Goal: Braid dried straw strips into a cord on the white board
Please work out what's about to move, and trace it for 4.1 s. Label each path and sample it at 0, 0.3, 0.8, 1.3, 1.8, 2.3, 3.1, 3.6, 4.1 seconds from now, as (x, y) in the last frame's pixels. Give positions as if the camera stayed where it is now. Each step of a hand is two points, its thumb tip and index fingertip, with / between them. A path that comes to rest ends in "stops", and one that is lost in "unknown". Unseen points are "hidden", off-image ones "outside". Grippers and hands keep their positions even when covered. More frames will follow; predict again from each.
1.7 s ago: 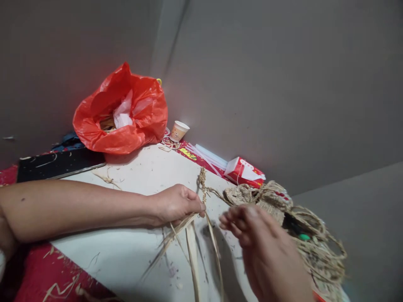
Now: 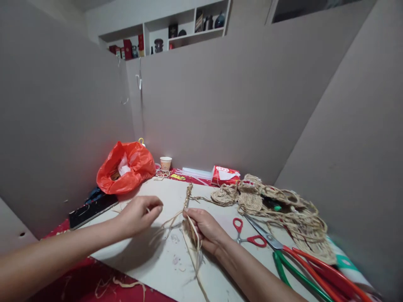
left hand: (166, 215)/(166, 220) (187, 215)/(188, 219) (189, 212)/(184, 220) (188, 212)/(184, 220) (187, 212)/(183, 219) (188, 210)/(184, 217) (185, 215)/(180, 220) (180, 225)/(180, 230) (174, 225)/(167, 235)
right hand: (183, 208)/(187, 217) (183, 211)/(190, 220) (184, 217)/(188, 226) (188, 217)/(193, 224) (182, 218)/(186, 231) (172, 263)/(175, 266) (183, 210)/(194, 223) (180, 211)/(191, 226) (188, 203)/(192, 213)

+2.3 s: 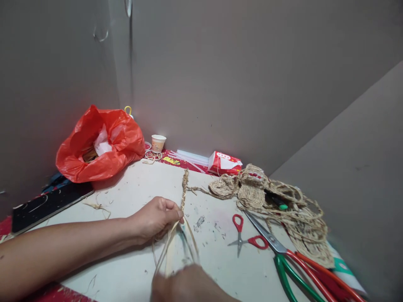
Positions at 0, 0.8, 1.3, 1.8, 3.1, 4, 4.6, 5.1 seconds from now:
left hand: (187, 213)/(180, 222) (181, 219)/(174, 226) (173, 231)/(172, 235) (168, 241)/(157, 253) (181, 218)/(179, 229) (186, 219)/(177, 226) (191, 221)/(182, 231) (183, 224)/(175, 232)
right hand: (161, 286)/(165, 289) (178, 212)/(193, 229) (176, 215)/(188, 234) (190, 207)/(192, 218) (180, 222)/(183, 233) (175, 234)/(175, 247) (182, 208)/(183, 224) (177, 212)/(193, 231)

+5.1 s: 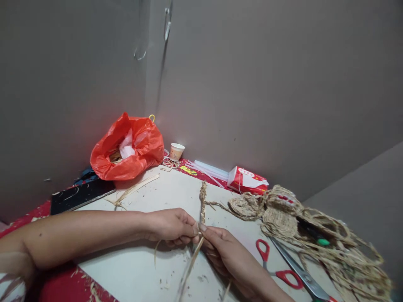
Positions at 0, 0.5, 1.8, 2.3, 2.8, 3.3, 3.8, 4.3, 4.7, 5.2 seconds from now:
braided straw cord: (203, 211) (205, 211) (210, 207) (210, 210) (209, 209) (210, 209) (206, 208) (204, 206) (201, 207) (201, 208)
wide dried straw strip: (139, 185) (155, 170) (178, 262) (184, 222) (141, 130) (135, 190) stops
thin dried straw strip: hidden hidden hidden hidden hidden (178, 253) (180, 230) (199, 250) (204, 257) (200, 260)
left hand: (204, 236)/(195, 242) (156, 176)/(152, 177) (208, 227)/(198, 224) (199, 177)/(192, 179) (144, 150)/(141, 150) (210, 237)/(199, 227) (195, 213)/(192, 229) (198, 220)/(194, 232) (196, 222)/(193, 240) (190, 228)/(198, 241)
right hand: (198, 222)/(213, 245) (199, 225)/(211, 247) (201, 224)/(204, 239) (203, 228)/(206, 241) (201, 226)/(202, 240) (200, 221)/(204, 238) (200, 220)/(198, 236) (199, 220)/(199, 237) (199, 226)/(196, 240) (197, 226)/(190, 241)

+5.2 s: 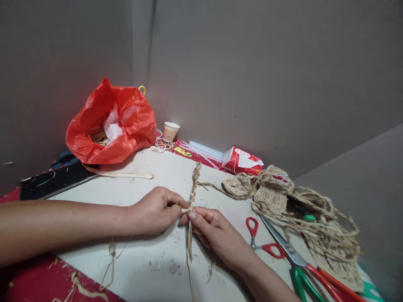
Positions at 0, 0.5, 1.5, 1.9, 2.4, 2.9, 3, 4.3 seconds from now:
thin dried straw strip: (190, 243) (191, 254) hidden hidden hidden hidden hidden hidden
left hand: (181, 212)/(190, 224) (182, 211)/(185, 224) (191, 213)/(188, 217) (188, 212)/(189, 222) (186, 214)/(191, 228) (187, 220)/(191, 229) (187, 223)/(193, 229) (195, 220)/(184, 225)
right hand: (189, 210)/(180, 224) (188, 213)/(182, 226) (188, 216)/(199, 234) (187, 215)/(191, 234) (185, 213)/(186, 230) (187, 211)/(195, 229) (188, 211)/(195, 229) (188, 222)/(193, 238)

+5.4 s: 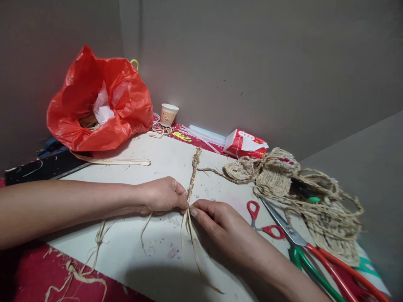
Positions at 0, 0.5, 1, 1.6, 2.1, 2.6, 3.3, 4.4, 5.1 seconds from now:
left hand: (191, 208)/(184, 209) (194, 207)/(184, 208) (195, 201)/(188, 207) (191, 207)/(184, 209) (182, 216)/(180, 222) (156, 277)/(134, 294) (184, 201)/(187, 215) (188, 207)/(181, 210) (196, 205)/(185, 209)
right hand: (193, 210)/(198, 226) (186, 217)/(184, 230) (201, 208)/(217, 237) (189, 197)/(204, 218) (187, 196)/(198, 219) (191, 195)/(196, 213) (185, 202)/(188, 216) (184, 213)/(187, 234) (163, 275)/(176, 288)

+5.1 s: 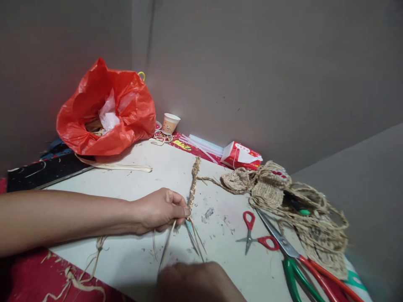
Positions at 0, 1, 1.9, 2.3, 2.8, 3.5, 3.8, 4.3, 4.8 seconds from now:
braided straw cord: (193, 190) (194, 190) (194, 194) (195, 191) (199, 189) stops
wide dried straw strip: (117, 166) (117, 166) (117, 166) (145, 167) (131, 214) (181, 241) (192, 233) hidden hidden
left hand: (198, 213)/(186, 216) (193, 220)/(189, 227) (117, 178)/(116, 181) (137, 167)/(136, 172) (167, 188)/(165, 186) (207, 211)/(191, 211) (202, 202)/(193, 199) unknown
right hand: (163, 283)/(176, 297) (188, 211)/(194, 233) (193, 209)/(200, 230) (193, 209)/(199, 229) (194, 210)/(202, 227) (198, 205)/(202, 224) (196, 204)/(201, 222) (191, 205)/(198, 222) (192, 207)/(198, 222)

